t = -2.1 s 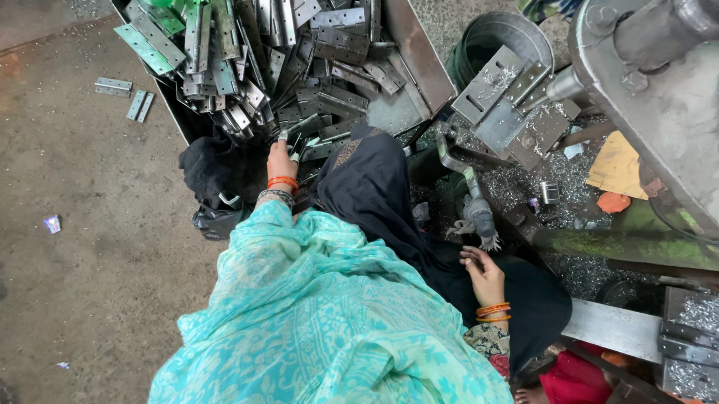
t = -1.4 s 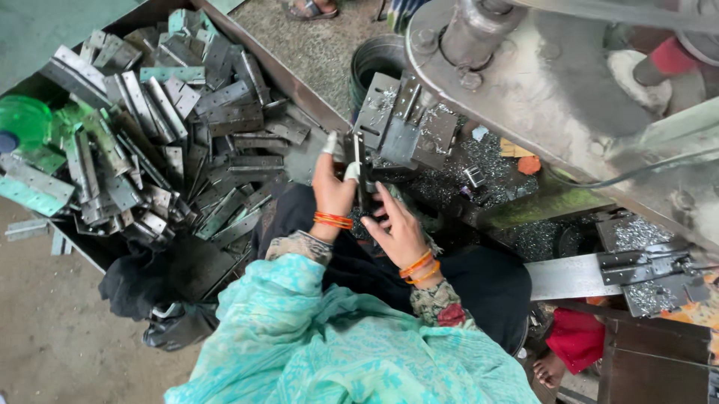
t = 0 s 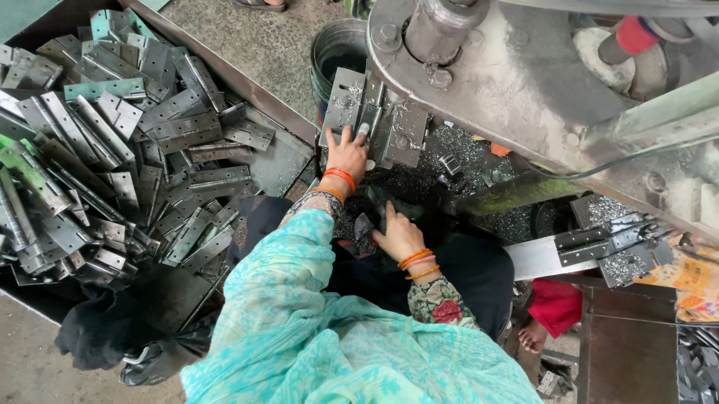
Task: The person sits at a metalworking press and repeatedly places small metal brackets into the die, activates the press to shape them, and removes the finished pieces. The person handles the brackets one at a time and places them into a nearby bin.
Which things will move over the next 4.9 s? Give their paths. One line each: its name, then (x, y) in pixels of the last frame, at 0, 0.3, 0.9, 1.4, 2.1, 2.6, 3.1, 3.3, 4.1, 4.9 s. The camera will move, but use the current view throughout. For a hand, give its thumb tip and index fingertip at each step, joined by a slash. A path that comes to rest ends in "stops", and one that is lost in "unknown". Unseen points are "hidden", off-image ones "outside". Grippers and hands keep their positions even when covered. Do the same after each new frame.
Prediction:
steel hinge: (375, 123) (376, 122) (374, 114) (375, 101) (374, 111) (375, 109) (377, 104) (377, 103) (380, 101) (366, 132)
bent metal press lever: (379, 209) (374, 218) (372, 221) (373, 216) (375, 216) (375, 223) (375, 223) (377, 209) (376, 214) (374, 214)
left hand: (360, 157)/(361, 151) (363, 162)/(361, 152) (366, 149)/(365, 142) (369, 140)/(370, 134) (367, 147)/(364, 140) (366, 148)/(365, 142) (369, 146)/(367, 140) (369, 144)/(366, 137) (370, 127)/(368, 118) (359, 174)/(352, 163)
right hand: (374, 237)/(391, 203) (368, 250)/(384, 221) (369, 248)/(385, 220) (370, 240)/(383, 215) (372, 234)/(383, 212) (371, 239)/(384, 214) (370, 243)/(383, 222) (375, 228)/(385, 209) (376, 236)/(387, 213) (371, 230)/(382, 207)

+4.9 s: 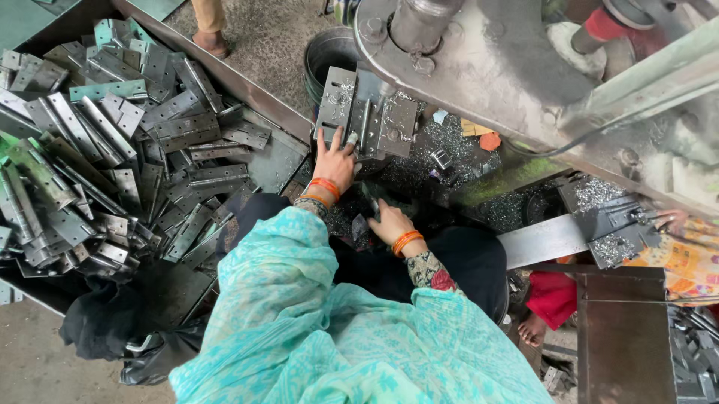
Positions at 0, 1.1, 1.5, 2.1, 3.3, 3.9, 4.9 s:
steel hinge: (364, 126) (391, 132) (364, 129) (366, 122) (367, 122) (369, 112) (371, 92)
bent metal press lever: (373, 202) (370, 198) (370, 201) (370, 206) (368, 220) (367, 220) (371, 210)
left hand: (358, 165)/(352, 156) (358, 134)/(351, 121) (356, 159)/(352, 145) (359, 159)/(358, 150) (359, 157)/(360, 146) (361, 143)/(359, 138) (367, 126)/(363, 119)
right hand: (370, 219)/(381, 198) (418, 148)/(427, 139) (365, 171)/(360, 150) (366, 235)/(381, 206) (366, 241)/(380, 212) (362, 241)/(376, 215) (368, 233)/(380, 205)

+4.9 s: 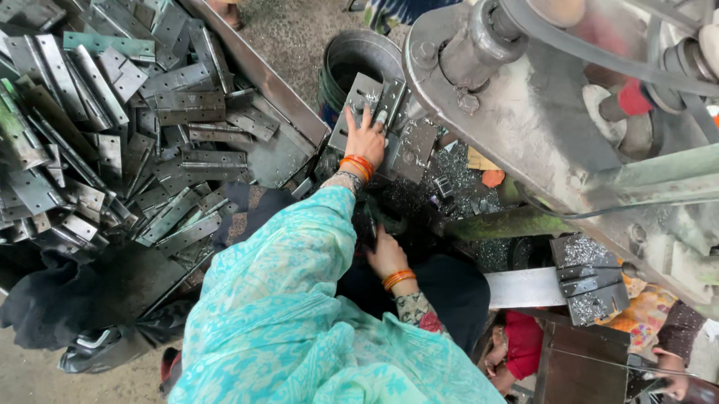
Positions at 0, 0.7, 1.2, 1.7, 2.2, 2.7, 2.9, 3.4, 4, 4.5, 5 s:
steel hinge: hidden (170, 226) (169, 220) (186, 200) (357, 120) (381, 143) (382, 143) (389, 140) (386, 146) (389, 137) (392, 132)
bent metal press lever: (372, 224) (369, 210) (363, 206) (370, 204) (372, 212) (380, 215) (380, 215) (380, 215) (379, 222) (380, 216) (382, 215)
left hand: (383, 138)/(379, 130) (276, 171)/(271, 154) (213, 240)/(207, 225) (198, 217)/(192, 204) (343, 123)/(337, 97) (371, 148)/(373, 142) (377, 151)/(376, 142) (382, 167)/(383, 152) (380, 186)/(380, 169) (380, 174)/(383, 162) (380, 172)/(384, 158)
right hand: (363, 247)/(380, 220) (373, 234)/(383, 214) (370, 233)/(381, 211) (372, 232)/(385, 209) (371, 238)/(386, 213) (370, 240)/(386, 214) (369, 239)/(387, 214) (372, 239)/(386, 214) (372, 240)/(387, 215) (372, 234)/(388, 210) (374, 234)/(388, 211)

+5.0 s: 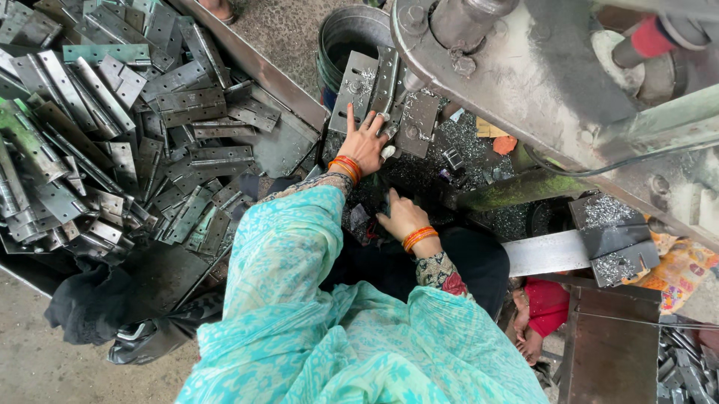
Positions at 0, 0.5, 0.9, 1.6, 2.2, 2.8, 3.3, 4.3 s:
steel hinge: (385, 110) (385, 105) (385, 99) (385, 108) (384, 102) (384, 102) (389, 96) (389, 87)
bent metal press lever: (385, 196) (382, 209) (379, 209) (381, 199) (375, 207) (373, 215) (378, 201) (380, 197)
left hand: (380, 154)/(383, 139) (382, 153)/(383, 138) (384, 148)/(387, 133) (380, 141)/(368, 128) (374, 133)/(367, 128) (375, 136)/(369, 128) (380, 124)/(377, 117) (379, 118)/(377, 111)
right hand: (379, 217)/(392, 192) (375, 228)/(391, 201) (372, 232)/(389, 204) (378, 222)/(392, 194) (371, 230)/(387, 202) (367, 237)/(385, 208) (375, 228)/(389, 200) (381, 220)/(393, 193)

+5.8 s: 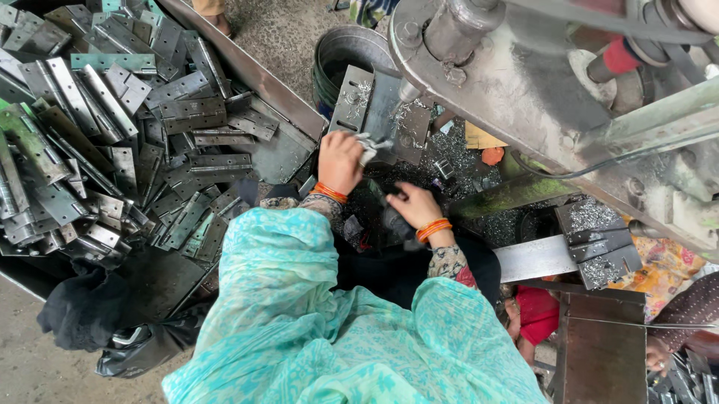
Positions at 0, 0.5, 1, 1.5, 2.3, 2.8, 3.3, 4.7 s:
steel hinge: (374, 146) (404, 133) (380, 135) (379, 125) (377, 125) (376, 116) (378, 115) (386, 94)
bent metal press lever: (381, 196) (380, 194) (380, 194) (379, 209) (379, 206) (378, 212) (370, 218) (371, 218)
left hand: (364, 156)/(362, 149) (368, 138)/(360, 122) (368, 165)/(367, 148) (367, 154)/(368, 147) (369, 147)/(368, 139) (371, 142)/(369, 135) (370, 143)/(367, 135) (379, 123)/(376, 115)
right hand: (387, 197)/(397, 182) (425, 156)/(431, 153) (379, 193)/(385, 166) (372, 237)/(387, 206) (376, 228)/(388, 201) (374, 230)/(385, 204) (364, 241)/(378, 216) (365, 237)/(380, 212)

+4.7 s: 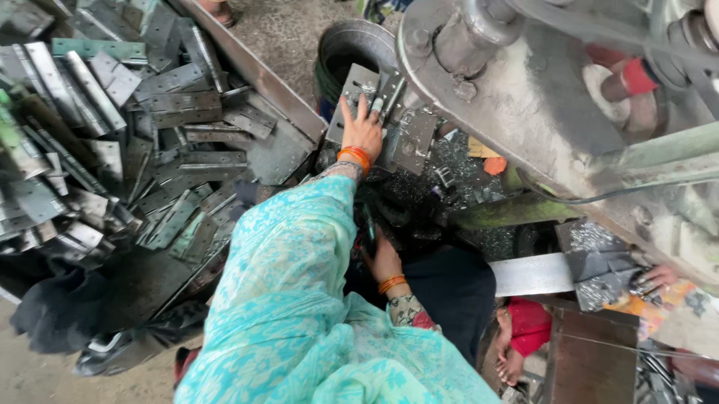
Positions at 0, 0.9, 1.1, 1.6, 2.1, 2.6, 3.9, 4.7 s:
steel hinge: (391, 99) (369, 95) (369, 95) (369, 95) (369, 95) (369, 95) hidden hidden
steel hinge: hidden (198, 228) (198, 228) (206, 212) (203, 217) (194, 216) hidden (198, 204)
bent metal press lever: (370, 228) (362, 199) (361, 200) (363, 199) (360, 200) (357, 197) (358, 183) (355, 253)
left hand: (382, 128)/(379, 120) (180, 231)/(177, 217) (177, 223)/(174, 209) (200, 232)/(193, 215) (203, 237)/(190, 219) (200, 236)/(188, 220) (201, 229)/(192, 215) (197, 218)/(192, 192)
right hand: (362, 246)/(378, 220) (367, 224)/(378, 208) (367, 224)/(378, 207) (368, 223)/(378, 207) (366, 225)/(377, 205) (363, 224)/(374, 207) (364, 207)/(376, 191) outside

